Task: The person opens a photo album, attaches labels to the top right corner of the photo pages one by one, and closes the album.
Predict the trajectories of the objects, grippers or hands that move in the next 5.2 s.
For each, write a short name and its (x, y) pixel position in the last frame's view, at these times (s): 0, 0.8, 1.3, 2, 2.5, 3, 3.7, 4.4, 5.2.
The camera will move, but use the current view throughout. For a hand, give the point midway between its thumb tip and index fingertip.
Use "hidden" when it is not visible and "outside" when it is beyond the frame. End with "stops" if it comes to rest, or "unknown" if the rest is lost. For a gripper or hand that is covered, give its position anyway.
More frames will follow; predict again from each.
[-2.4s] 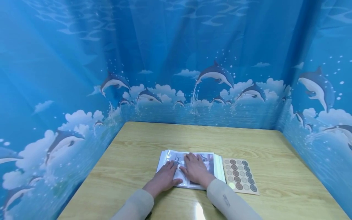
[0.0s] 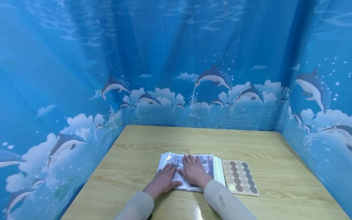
left hand: (179, 175) (179, 176) (179, 175) (178, 173) (176, 171) (180, 165) (205, 166) (226, 174) (228, 177)
right hand: (180, 164) (183, 164) (184, 165) (197, 162) (211, 163) (228, 165) (255, 175) (252, 176) (252, 178)

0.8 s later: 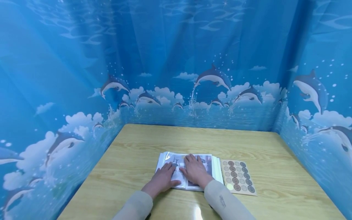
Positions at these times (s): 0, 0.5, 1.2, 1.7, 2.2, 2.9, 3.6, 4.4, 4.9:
left hand: (178, 175) (178, 174) (177, 173) (175, 170) (178, 164) (203, 165) (225, 173) (226, 176) (226, 176)
right hand: (181, 163) (183, 165) (195, 161) (209, 162) (227, 165) (253, 174) (250, 176) stops

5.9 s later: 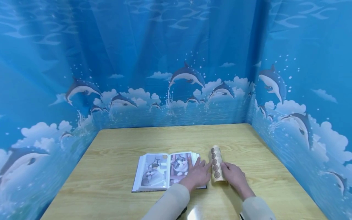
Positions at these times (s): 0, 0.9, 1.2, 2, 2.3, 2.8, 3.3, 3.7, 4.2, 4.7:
sheet of round stickers: (217, 163) (215, 159) (214, 159) (215, 159) (213, 159) (209, 158) (206, 156) stops
left hand: (211, 166) (206, 158) (204, 156) (208, 162) stops
right hand: (221, 163) (223, 159) (223, 160) (225, 159) (224, 157) (222, 156) (212, 161) (208, 164) stops

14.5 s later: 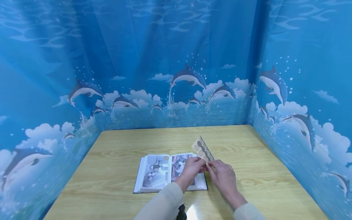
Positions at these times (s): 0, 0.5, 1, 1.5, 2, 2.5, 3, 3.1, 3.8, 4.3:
sheet of round stickers: (203, 151) (203, 150) (201, 148) (200, 151) (202, 151) (205, 152) (212, 163) (215, 166) (217, 168) (217, 169)
round tan label: hidden hidden hidden (210, 163) (214, 163) (217, 162) (227, 161) (227, 161) (221, 160) (216, 156)
left hand: (206, 163) (205, 161) (207, 162) (208, 162) (209, 162) (208, 161) (210, 167) (212, 168) (205, 164) (190, 164)
right hand: (207, 166) (208, 165) (209, 163) (209, 164) (213, 164) (216, 164) (225, 161) (225, 161) (220, 161) (216, 160)

